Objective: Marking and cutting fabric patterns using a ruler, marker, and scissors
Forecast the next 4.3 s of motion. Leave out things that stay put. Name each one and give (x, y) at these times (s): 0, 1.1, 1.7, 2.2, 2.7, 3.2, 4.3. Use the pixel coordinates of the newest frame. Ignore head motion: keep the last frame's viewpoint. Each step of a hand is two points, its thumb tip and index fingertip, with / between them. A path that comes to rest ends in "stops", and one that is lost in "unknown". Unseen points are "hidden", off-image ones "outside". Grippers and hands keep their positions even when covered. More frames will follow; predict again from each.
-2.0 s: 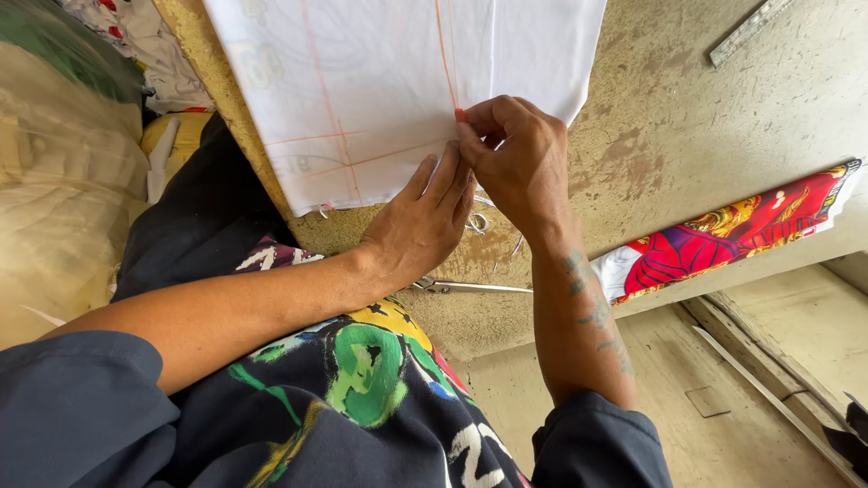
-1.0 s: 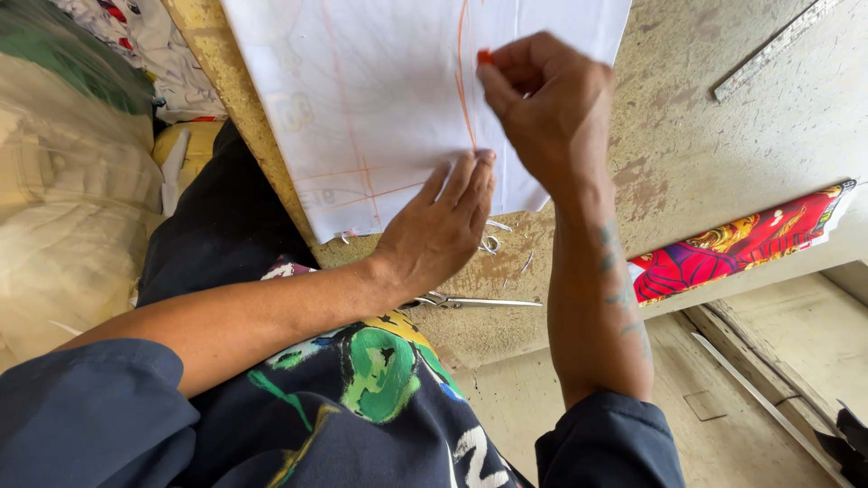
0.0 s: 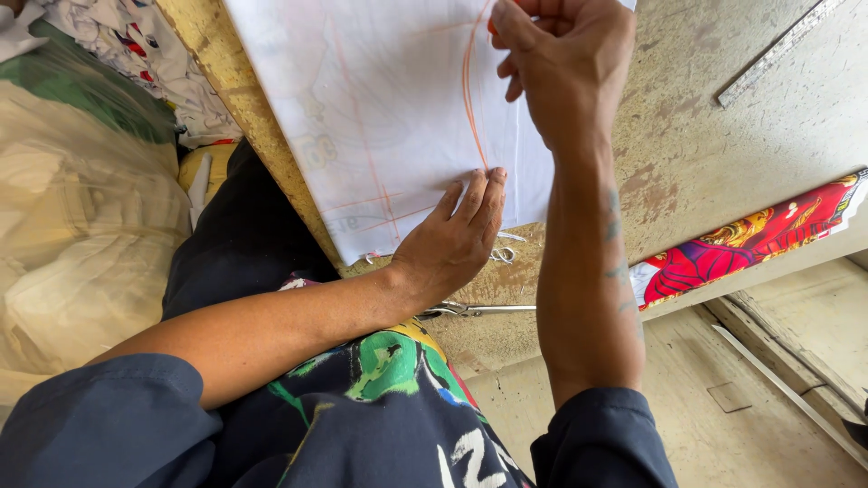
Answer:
orange tailor's chalk: (492, 26) (651, 42) (637, 242) hidden hidden hidden hidden
large metal scissors: (468, 309) (468, 309) (496, 330) (472, 344) (223, 277) (281, 249) (274, 233)
left hand: (485, 221)/(504, 183) (473, 220)/(504, 187) (408, 251)/(435, 234) (413, 100)/(428, 114) (393, 135)/(441, 123) (386, 129)/(436, 112) (390, 145)/(442, 126)
right hand: (501, 3)/(497, 26) (652, 45)/(661, 75) (421, 300)/(442, 306) (404, 321)/(420, 336) (145, 305)/(213, 286) (188, 269)/(275, 268) (183, 262)/(276, 261)

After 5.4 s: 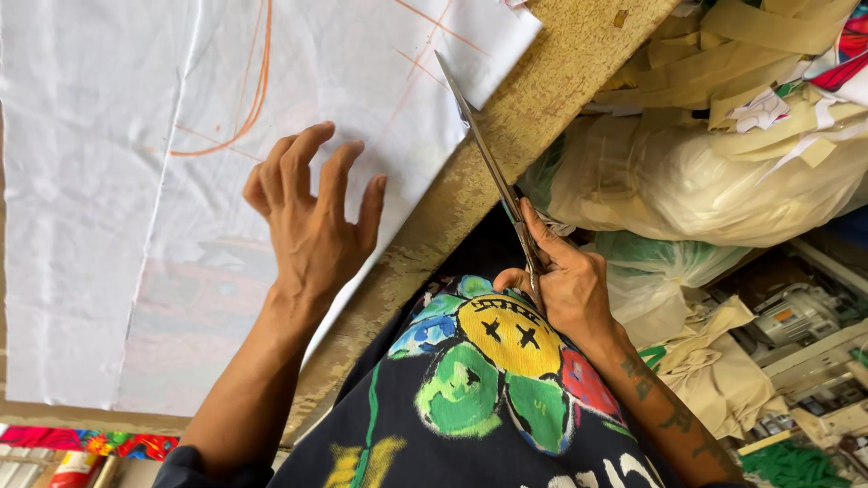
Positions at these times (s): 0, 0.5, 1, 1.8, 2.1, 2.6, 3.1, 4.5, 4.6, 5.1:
large metal scissors: (510, 203) (471, 214) (437, 205) (523, 189) (594, 108) (525, 70) (532, 67) outside outside outside
left hand: (379, 170)/(358, 150) (359, 181)/(333, 138) (359, 183)/(333, 139) (358, 174)/(324, 149) (438, 155)/(432, 143) (440, 143)/(418, 124) (445, 146)/(419, 129) (431, 124)/(418, 134) (426, 91)/(401, 86) outside
right hand: (512, 269)/(526, 201) (449, 275)/(486, 209) (392, 275)/(447, 216) (525, 275)/(544, 193) (634, 210)/(619, 120) (586, 168)/(556, 73) (588, 161)/(567, 76) outside outside outside

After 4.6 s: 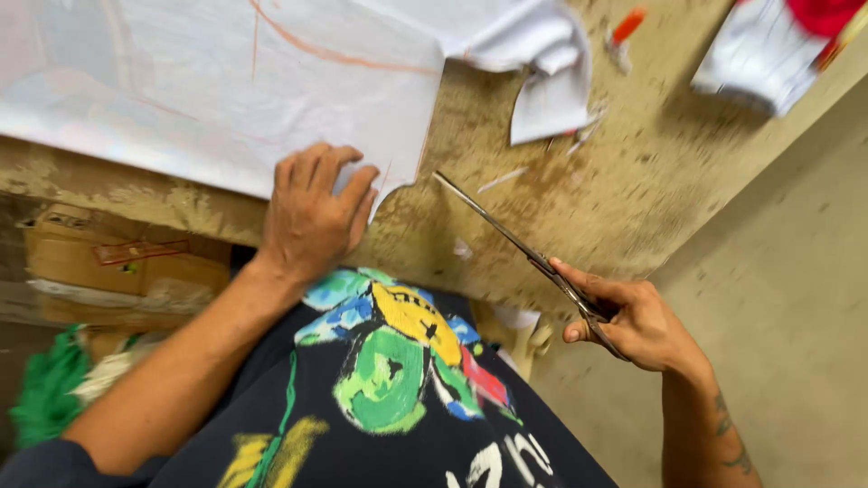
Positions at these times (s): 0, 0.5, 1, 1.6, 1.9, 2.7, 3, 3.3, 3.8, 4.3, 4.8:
large metal scissors: (540, 262) (582, 102) (567, 78) (569, 78) (563, 79) (537, 78) (519, 78) (506, 82) (478, 103) (466, 127) (438, 154)
left hand: (373, 187)/(372, 171) (438, 192)/(424, 151) (440, 188)/(426, 146) (439, 185)/(427, 147) (439, 185)/(426, 148) (437, 183)/(424, 144) (435, 178)/(423, 141) (432, 183)/(416, 140) (433, 203)/(402, 149) (419, 211)/(398, 166) (348, 179)/(343, 151)
right hand: (560, 335)/(552, 265) (651, 163)/(612, 94) (640, 137)/(600, 68) (644, 142)/(602, 64) (635, 147)/(595, 65) (600, 150)/(563, 62) (567, 152)/(535, 60) (559, 160)/(530, 66) (524, 186)/(504, 90) (504, 217)/(492, 124) (456, 242)/(461, 157)

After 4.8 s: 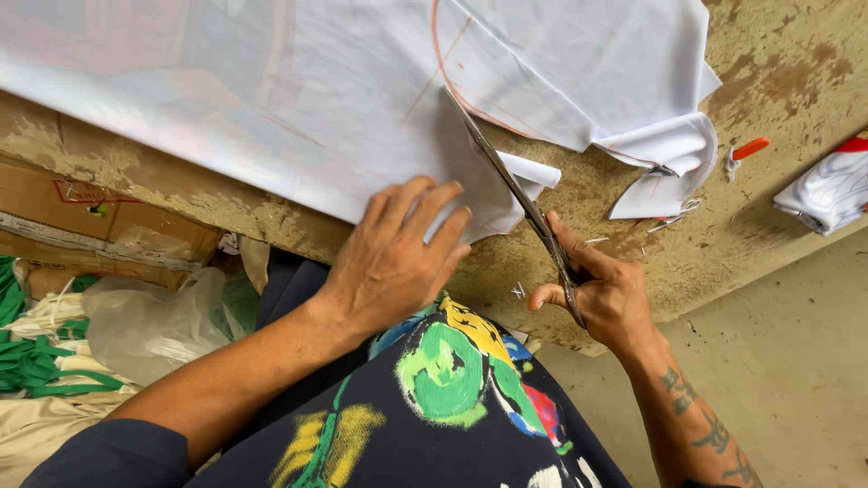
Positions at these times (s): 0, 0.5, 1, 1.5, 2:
large metal scissors: (529, 214) (493, 213) (462, 214) (435, 210) (412, 209)
left hand: (469, 249)/(463, 215) (438, 235)/(440, 195) (374, 40)/outside (373, 34)/outside (373, 27)/outside
right hand: (532, 304)/(552, 223) (478, 305)/(514, 228) (429, 297)/(484, 229) (392, 290)/(458, 225) (359, 282)/(430, 218)

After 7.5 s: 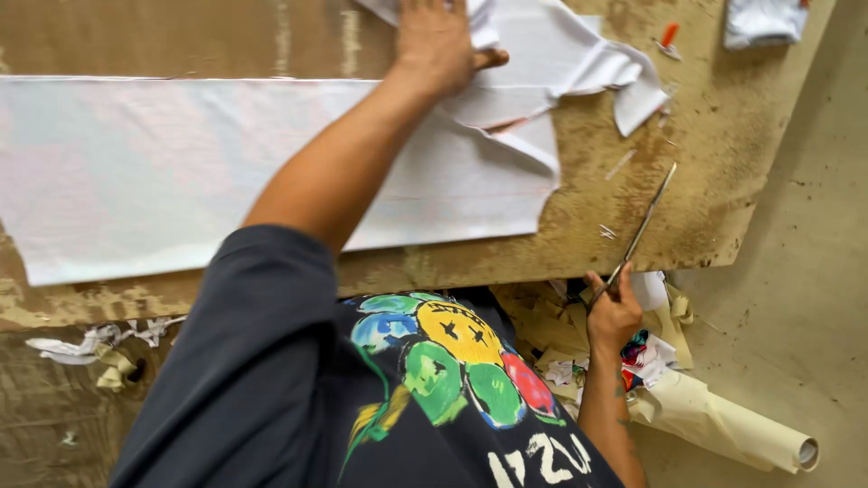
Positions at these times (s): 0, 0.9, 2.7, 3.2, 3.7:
large metal scissors: (631, 247) (657, 271) stops
white fabric offcut: (522, 47) (747, 307) hidden hidden hidden
colorful printed fabric piece: hidden hidden outside (450, 47) (413, 10)
left hand: (508, 59)/outside (206, 136)/(148, 91) unknown
right hand: (594, 274)/(629, 260) (694, 306)/(738, 302) outside outside (625, 5)/(628, 2)

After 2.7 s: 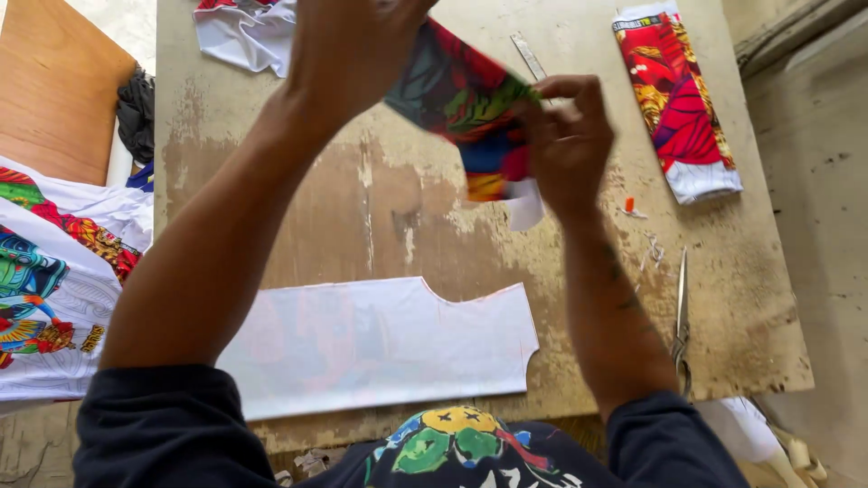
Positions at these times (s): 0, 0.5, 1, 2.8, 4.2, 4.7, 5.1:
colorful printed fabric piece: (468, 108) (437, 246) (418, 220) (432, 334) (482, 222) (487, 177) (472, 215)
left hand: outside/(404, 13) (549, 174)/(506, 152) (293, 185)/(296, 192) (455, 259)/(434, 280) (341, 197)/(346, 203) (365, 143)/(366, 142) (348, 175)/(344, 169)
right hand: (519, 101)/(542, 99) (468, 203)/(482, 192) (546, 176)/(547, 174) (460, 282)/(441, 279) (674, 113)/(712, 136) unknown

